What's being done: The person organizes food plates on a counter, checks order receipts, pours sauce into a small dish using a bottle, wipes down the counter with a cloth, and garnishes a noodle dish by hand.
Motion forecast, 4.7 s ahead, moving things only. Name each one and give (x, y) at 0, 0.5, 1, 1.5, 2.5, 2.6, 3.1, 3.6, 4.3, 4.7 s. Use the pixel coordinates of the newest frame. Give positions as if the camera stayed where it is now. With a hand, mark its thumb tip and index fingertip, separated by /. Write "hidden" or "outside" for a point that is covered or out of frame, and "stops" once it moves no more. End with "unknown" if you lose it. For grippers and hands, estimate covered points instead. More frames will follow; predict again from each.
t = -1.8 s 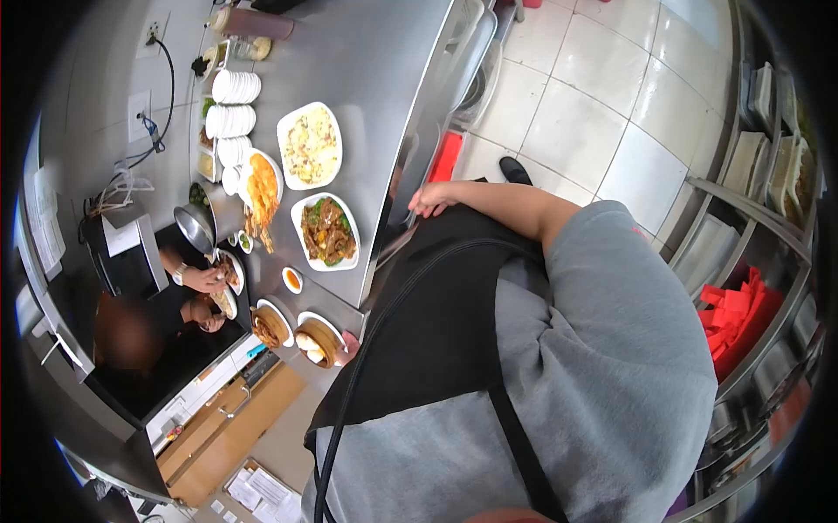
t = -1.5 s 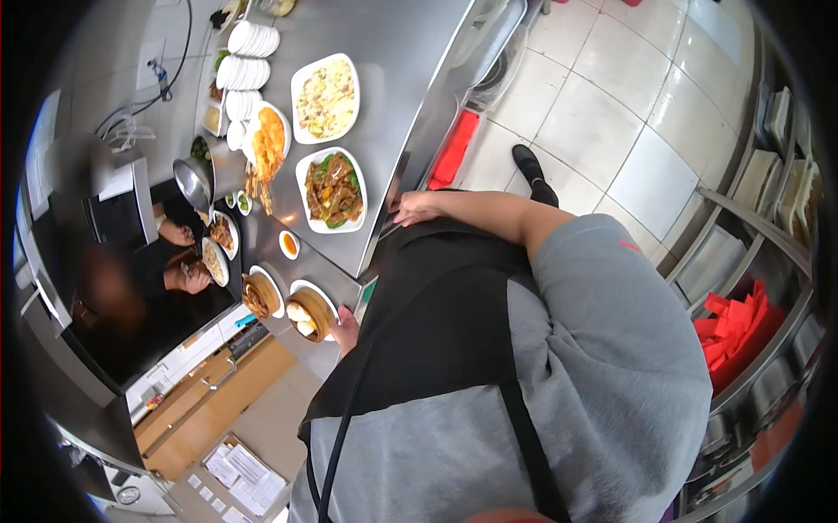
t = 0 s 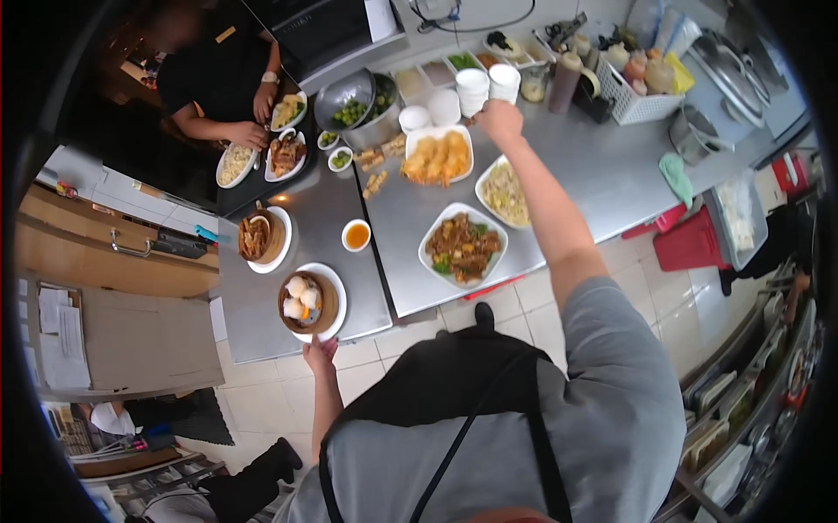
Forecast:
bamboo steamer of dumplings on a white plate: (310, 302) (309, 303) (307, 304) (263, 329) (235, 328) stops
white plate of fried shrimp: (437, 157) (437, 157) (439, 148) (310, 286) (269, 310) stops
white plate of beef stir-fry: (462, 246) (462, 246) (462, 246) (462, 246) (462, 246) (463, 244) (361, 283) (315, 297) stops
left hand: (313, 333)/(315, 338) (312, 333)/(312, 336) (303, 333)/(302, 334) (263, 359)/(262, 361) (223, 320)/(221, 318) (239, 301)/(239, 298) (256, 311)/(259, 309) (279, 316)/(279, 310) outside outside
right hand: (477, 121)/(485, 117) (461, 137)/(465, 144) (464, 128)/(474, 127) (322, 256)/(328, 252) (509, 245)/(514, 240) (493, 272)/(503, 248) (392, 292)/(393, 263) (343, 286)/(341, 275) outside unknown

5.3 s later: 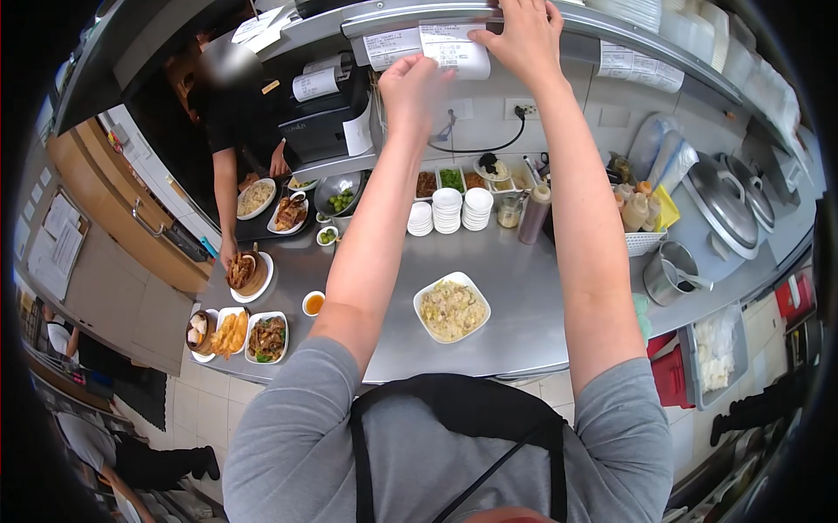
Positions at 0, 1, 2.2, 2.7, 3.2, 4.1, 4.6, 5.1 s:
white order receipt: (314, 85) (314, 85) (314, 85) (290, 93) (347, 268) (682, 102) (690, 93) (690, 93)
white order receipt: hidden hidden hidden hidden (336, 218) (504, 293) (562, 292) (659, 348)
left hand: (430, 61)/(436, 58) (425, 75)/(432, 73) (384, 145)/(383, 126) (310, 230)/(318, 212) (308, 208)/(333, 197) (508, 299)/(495, 262) (566, 295)/(557, 262) (591, 321)/(594, 317)
right hand: (482, 31)/outside (483, 30)/outside (446, 38)/outside (299, 90)/(305, 70) (370, 262)/(348, 249) (690, 120)/(688, 98) (641, 241)/(646, 214) (666, 376)/(668, 357)

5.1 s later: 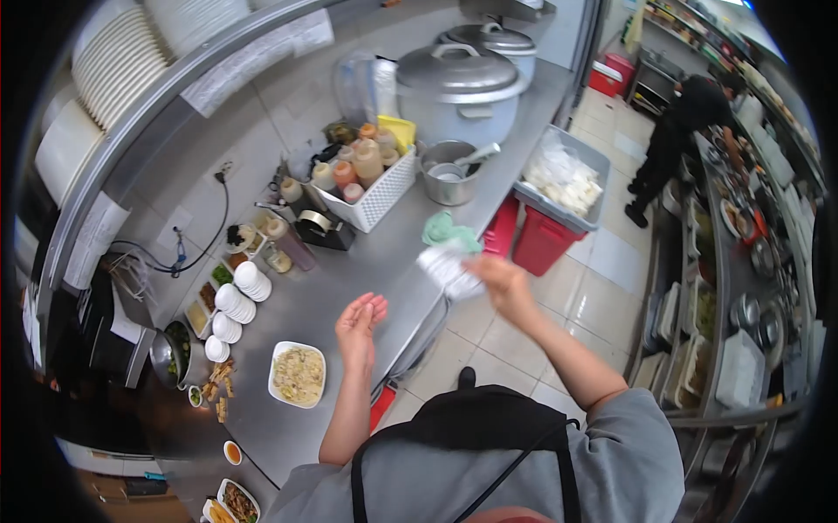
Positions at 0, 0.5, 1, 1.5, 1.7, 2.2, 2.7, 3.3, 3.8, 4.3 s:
white order receipt: (450, 268) (498, 248) (290, 491) outside outside hidden hidden hidden hidden hidden
left hand: (370, 304)/(373, 296) (444, 331)/(447, 328) (336, 515)/(321, 510) outside outside unknown
right hand: (486, 280)/(465, 268) (521, 262)/(510, 246) (309, 478)/(291, 481) outside outside unknown

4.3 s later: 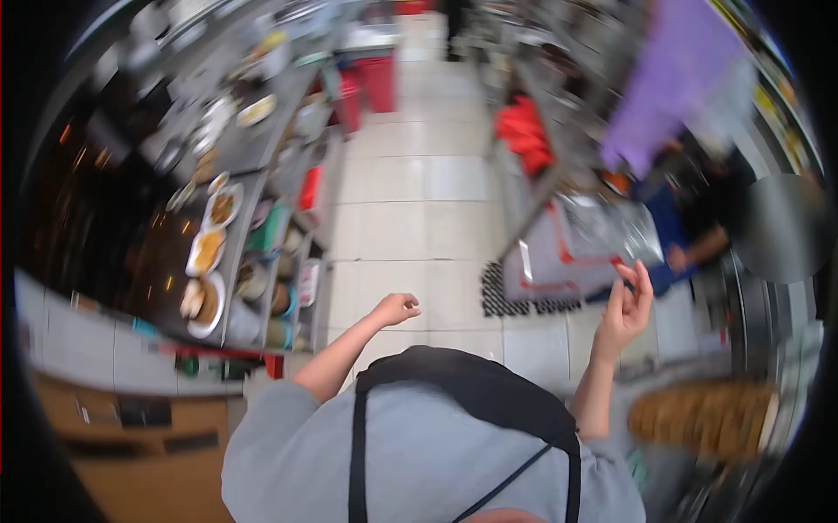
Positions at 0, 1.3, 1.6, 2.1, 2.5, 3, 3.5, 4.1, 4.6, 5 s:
green cleaning cloth: (308, 58) (308, 58) (308, 58) (302, 56) (272, 90) (293, 69) (292, 71) (292, 72) (289, 92) (278, 88)
left hand: (420, 314)/(417, 305) (271, 141)/(271, 143) (243, 129)/(243, 135) (240, 122)/(240, 126) (232, 42)/(227, 43) (225, 22)/(224, 20) (153, 18)/(149, 16) (132, 63)/(122, 67) (201, 25)/(197, 21) (266, 105)/(263, 117)
right hand: (619, 284)/(637, 264) (304, 83)/(300, 82) (299, 77)/(296, 76) (306, 60)/(304, 57) (278, 93)/(268, 92) (295, 68)/(295, 64) (292, 70)/(290, 64) (289, 72)/(287, 66) (291, 82)/(283, 82) (272, 82)/(272, 77)

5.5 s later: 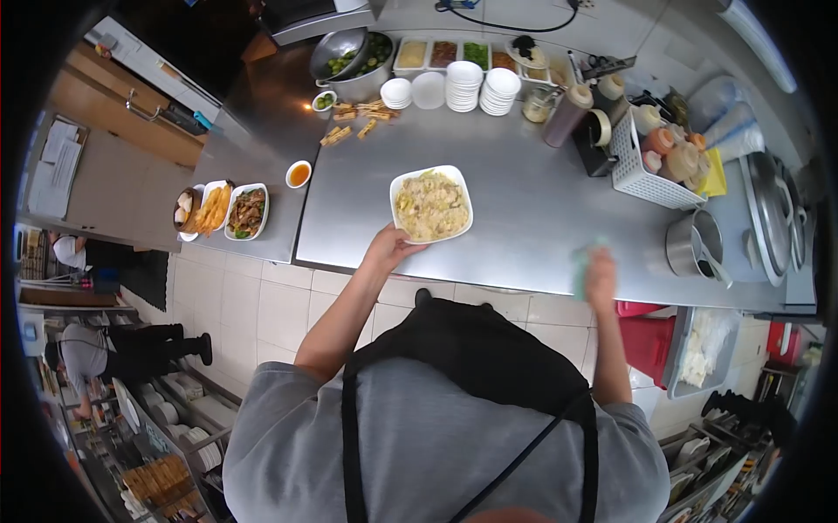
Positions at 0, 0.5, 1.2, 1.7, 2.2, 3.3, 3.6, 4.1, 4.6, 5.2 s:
bamboo steamer of dumplings on a white plate: (187, 211) (187, 211) (187, 211) (187, 211) (187, 211) (196, 173) (215, 125) (227, 95) stops
white plate of fried shrimp: (213, 208) (213, 208) (213, 208) (213, 208) (213, 208) (213, 208) (213, 208) (213, 208) (220, 202) (233, 127)
white plate of beef stir-fry: (246, 212) (246, 212) (246, 212) (246, 212) (246, 212) (256, 163) (265, 114) (262, 88) stops
white plate of fried rice: (431, 205) (288, 255) (261, 256) (363, 195) (434, 145) stops
green cleaning cloth: (588, 271) (434, 159) (331, 238) (387, 285) (406, 197) stops
left hand: (408, 236)/(412, 220) (279, 296)/(282, 276) (254, 293)/(255, 276) (339, 226)/(345, 210) (345, 172)/(350, 166) (194, 200)/(193, 197) (211, 149)/(210, 147) (207, 127)/(212, 125) (208, 185)/(214, 179) (212, 139)/(212, 138)
right hand: (589, 270)/(591, 253) (434, 161)/(426, 144) (334, 238)/(326, 230) (389, 273)/(378, 271) (361, 227)/(348, 215) (265, 177)/(278, 166) (271, 124)/(282, 117) (270, 95)/(273, 95) (265, 114)/(268, 110) (389, 202)/(393, 186)

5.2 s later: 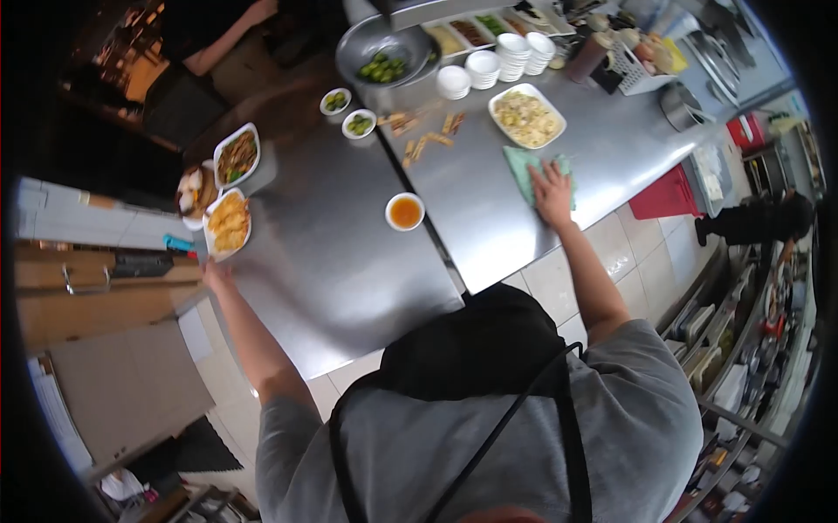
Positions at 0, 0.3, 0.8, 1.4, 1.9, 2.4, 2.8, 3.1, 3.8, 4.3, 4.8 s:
green cleaning cloth: (534, 173) (488, 187) (637, 148) (616, 131) (597, 149) stops
left hand: (212, 253)/(207, 253) (331, 190)/(321, 181) (552, 172)/(550, 169) (622, 90)/(618, 82) (715, 3)/outside outside unknown
right hand: (534, 181)/(531, 165) (483, 224)/(476, 202) (646, 162)/(647, 149) (651, 125)/(645, 112) (719, 10)/(712, 0) (710, 11)/(707, 8) outside (721, 6)/outside (716, 1)/(717, 0) (706, 1)/outside (718, 32)/(717, 26)

